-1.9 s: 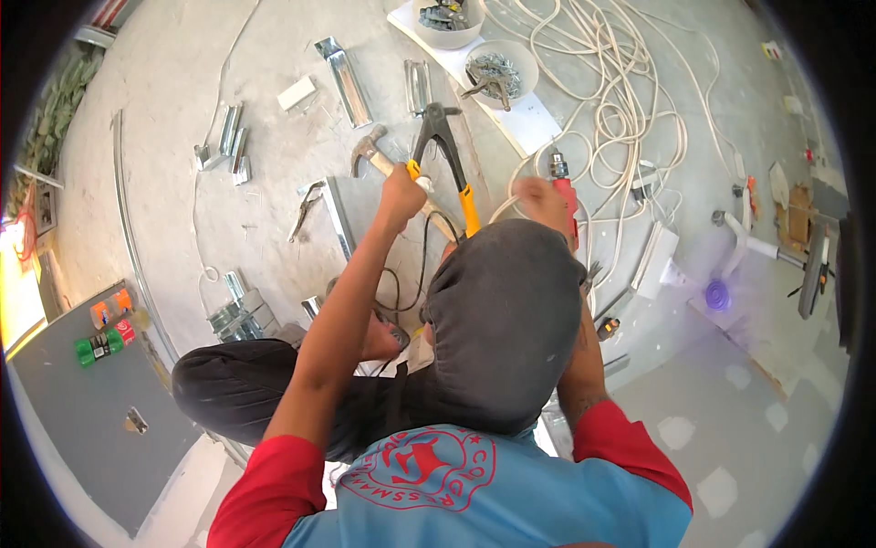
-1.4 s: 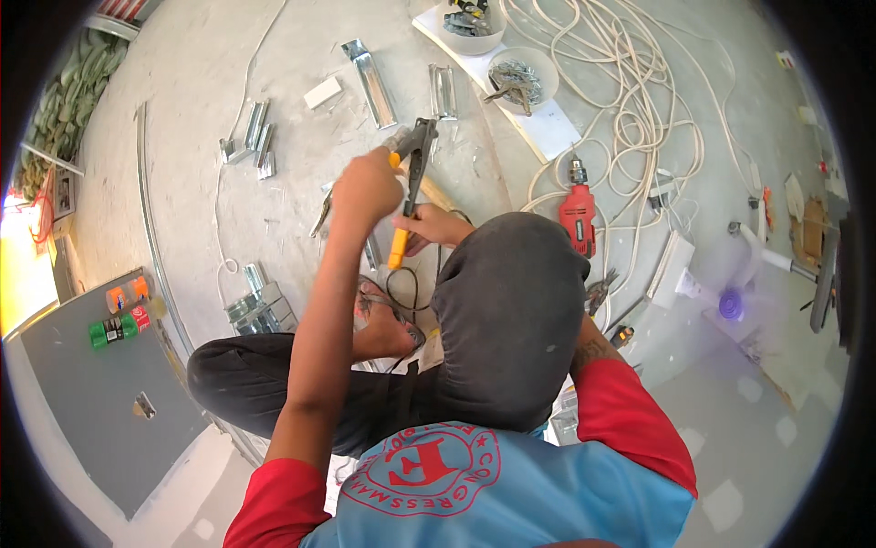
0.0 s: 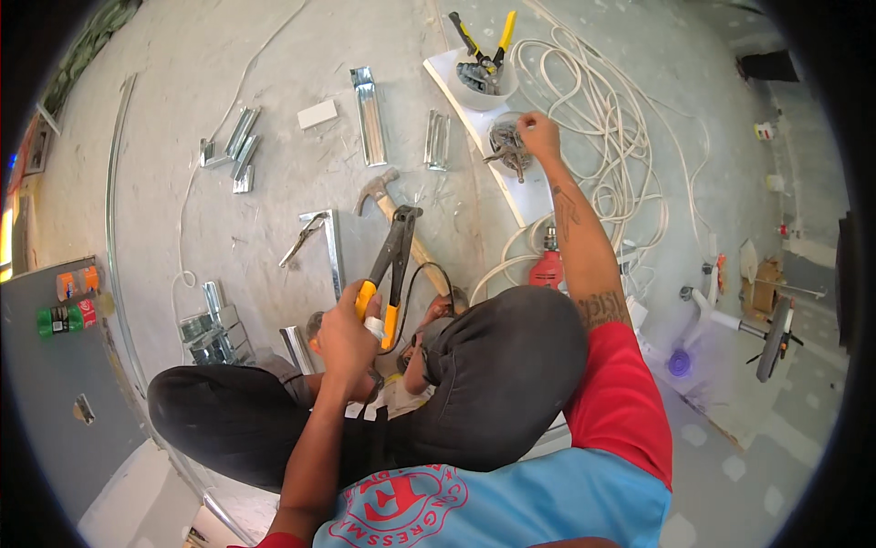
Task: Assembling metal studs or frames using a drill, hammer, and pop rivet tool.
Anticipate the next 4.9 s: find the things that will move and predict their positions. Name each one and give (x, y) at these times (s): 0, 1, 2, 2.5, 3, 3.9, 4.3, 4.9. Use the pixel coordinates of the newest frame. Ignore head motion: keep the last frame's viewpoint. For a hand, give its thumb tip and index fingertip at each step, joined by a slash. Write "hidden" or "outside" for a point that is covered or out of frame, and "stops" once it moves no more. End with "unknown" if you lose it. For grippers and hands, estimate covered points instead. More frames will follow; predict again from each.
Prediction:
pop rivet gun with yellow handles: (394, 256) (319, 263) (371, 321) (365, 312) (308, 268) (388, 211) stops
small pop rivet: hidden (401, 195) (363, 307) (363, 286) (255, 186) hidden hidden hidden
left hand: (376, 297)/(362, 287) (322, 270)/(317, 259) (325, 349)/(387, 321) (330, 335)/(379, 314) (266, 308)/(297, 304) (358, 242)/(345, 255) (362, 253)/(384, 261) (368, 251)/(394, 255)
right hand: (521, 119)/(523, 118) (428, 179)/(434, 173) (393, 292)/(414, 291) (375, 292)/(392, 267) (361, 318)/(389, 339) (381, 236)/(361, 235) (362, 205)/(363, 226) (368, 196)/(374, 222)

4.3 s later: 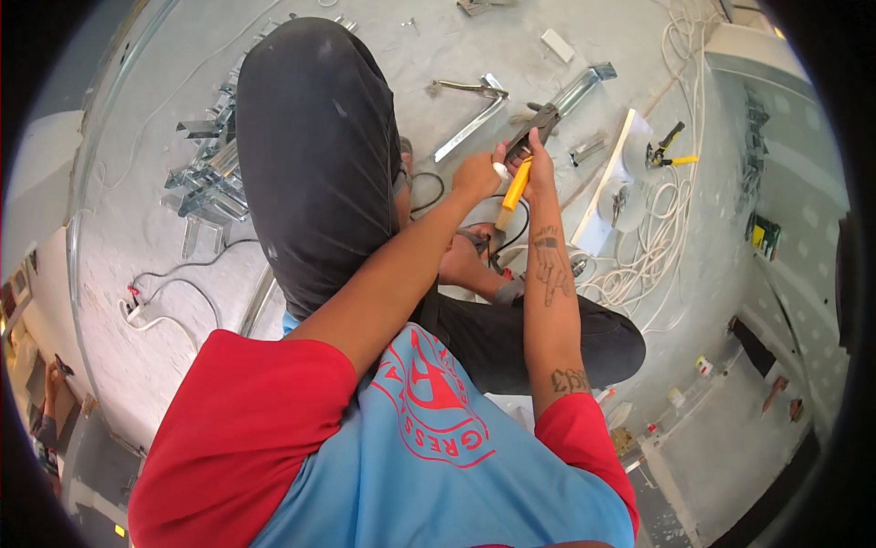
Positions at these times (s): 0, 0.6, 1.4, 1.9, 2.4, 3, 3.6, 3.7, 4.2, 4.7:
pop rivet gun with yellow handles: (526, 145) (512, 137) (504, 133) (496, 133) stops
locking C-clamp pliers: (468, 88) (468, 88) (468, 88) (471, 93) (457, 90) (464, 87) (443, 89) (443, 84) (435, 85) (435, 85)
left hand: (503, 148)/(492, 166) (492, 148)/(491, 169) (476, 150)/(490, 181) (456, 88)/(435, 85) (442, 94)/(413, 89) (453, 87)/(436, 87) (423, 92)/(416, 88) (436, 88)/(419, 74) (469, 150)/(453, 170) (472, 149)/(479, 172)
right hand: (541, 128)/(516, 134) (530, 122)/(504, 136) (491, 134)/(482, 152) (478, 134)/(473, 153) (470, 127)/(464, 153) (465, 130)/(467, 151) (474, 129)/(468, 149) (475, 129)/(465, 148) (478, 128)/(470, 149) (470, 137)/(483, 160)

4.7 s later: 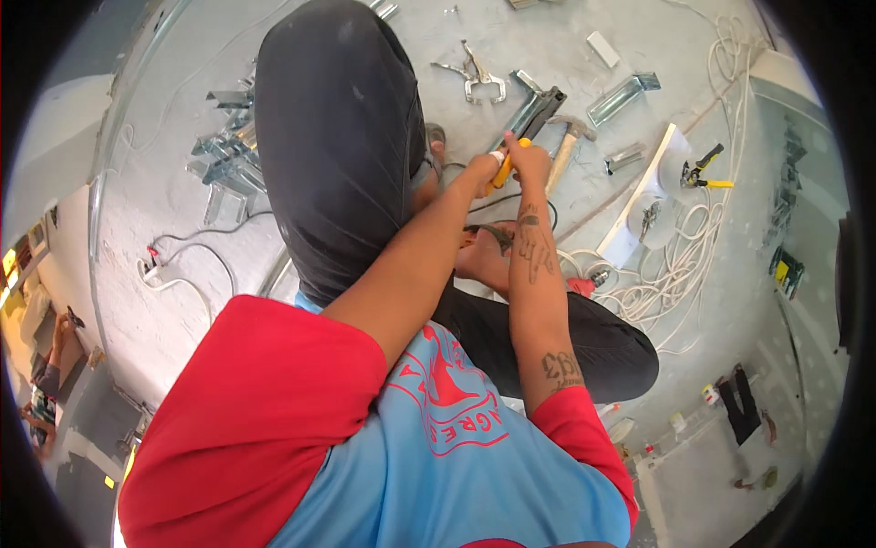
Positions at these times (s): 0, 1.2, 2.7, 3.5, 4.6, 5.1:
left hand: (507, 144)/(512, 168) (506, 149)/(511, 165) (503, 145)/(504, 164) (506, 143)/(505, 159) (506, 145)/(503, 158) (487, 135)/(484, 159)
right hand: (507, 132)/(518, 157) (521, 124)/(521, 145) (517, 120)/(505, 136) (542, 119)/(530, 142) (569, 118)/(538, 134) (511, 119)/(499, 139)

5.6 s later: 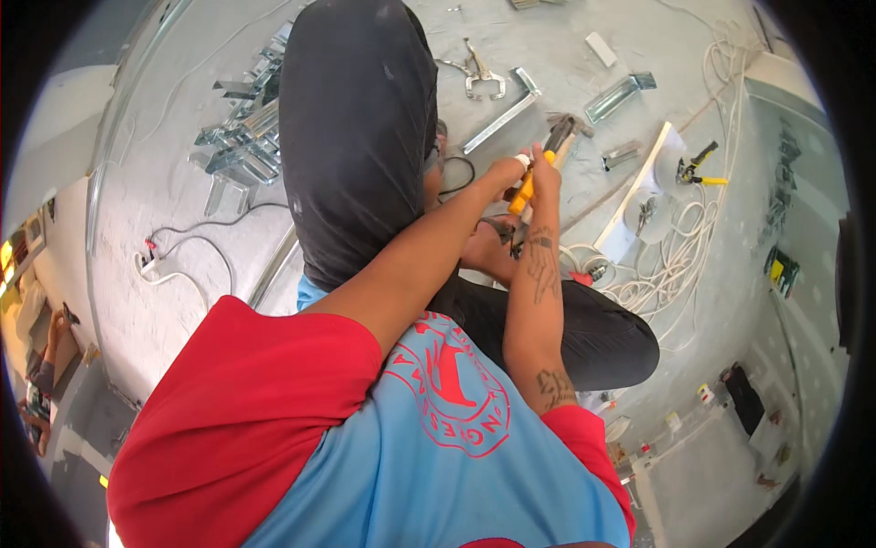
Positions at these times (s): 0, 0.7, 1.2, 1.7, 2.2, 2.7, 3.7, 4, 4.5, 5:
pop rivet gun with yellow handles: (547, 151) (588, 175) (598, 182) (592, 212) (584, 237) stops
L-shaped metal stud bracket: (501, 121) (501, 121) (501, 121) (517, 112) (636, 158) (726, 198) (783, 291) (784, 280) (773, 264) (760, 238)
locking C-clamp pliers: (476, 73) (476, 73) (476, 73) (476, 73) (476, 73) (476, 73) (472, 68) (516, 77) (704, 250) (684, 243)
left hand: (527, 147)/(528, 168) (564, 185)/(541, 205) (568, 194)/(540, 207) (491, 134)/(481, 122) (588, 109)/(599, 110) (604, 71)/(632, 55) (436, 59)/(456, 46) (485, 57)/(484, 45) (644, 218)/(644, 202) (626, 223)/(633, 200)
right hand: (536, 142)/(524, 158) (593, 182)/(583, 201) (598, 179)/(593, 196) (582, 197)/(572, 205) (665, 202)/(630, 180) (659, 209)/(688, 195) (687, 274)/(721, 244) (694, 252)/(729, 235) (691, 248)/(720, 228) (665, 240)/(699, 209)

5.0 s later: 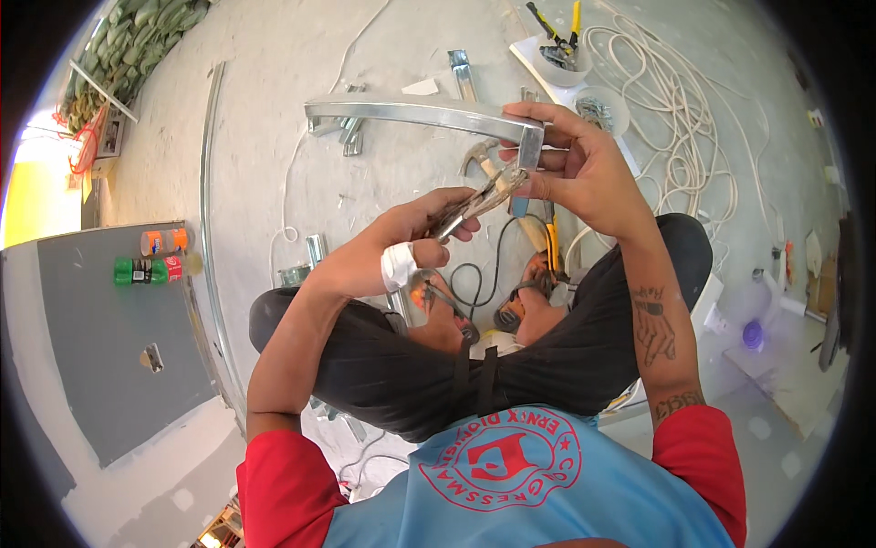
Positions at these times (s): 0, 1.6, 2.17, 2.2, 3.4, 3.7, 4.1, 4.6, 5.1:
L-shaped metal stud bracket: (438, 112) (424, 138) (421, 142) (422, 142) (404, 147) (391, 152) (378, 168) (366, 180) (360, 142)
locking C-clamp pliers: (472, 207) (466, 196) (465, 190) (465, 190) (452, 187) (451, 186) (452, 191) (450, 189) (359, 162)
left hand: (444, 258)/(476, 201) (455, 231)/(460, 210) (453, 223)/(458, 210) (454, 222)/(459, 206) (448, 214)/(439, 178) (451, 215)/(434, 184) (415, 208)/(415, 199) (427, 208)/(420, 194) (354, 174)/(339, 178)
right hand: (518, 188)/(512, 113) (503, 192)/(499, 137) (506, 191)/(497, 135) (506, 191)/(498, 134) (501, 192)/(498, 133) (502, 193)/(499, 133) (504, 204)/(497, 135) (499, 213)/(495, 137) (746, 138)/(747, 119)

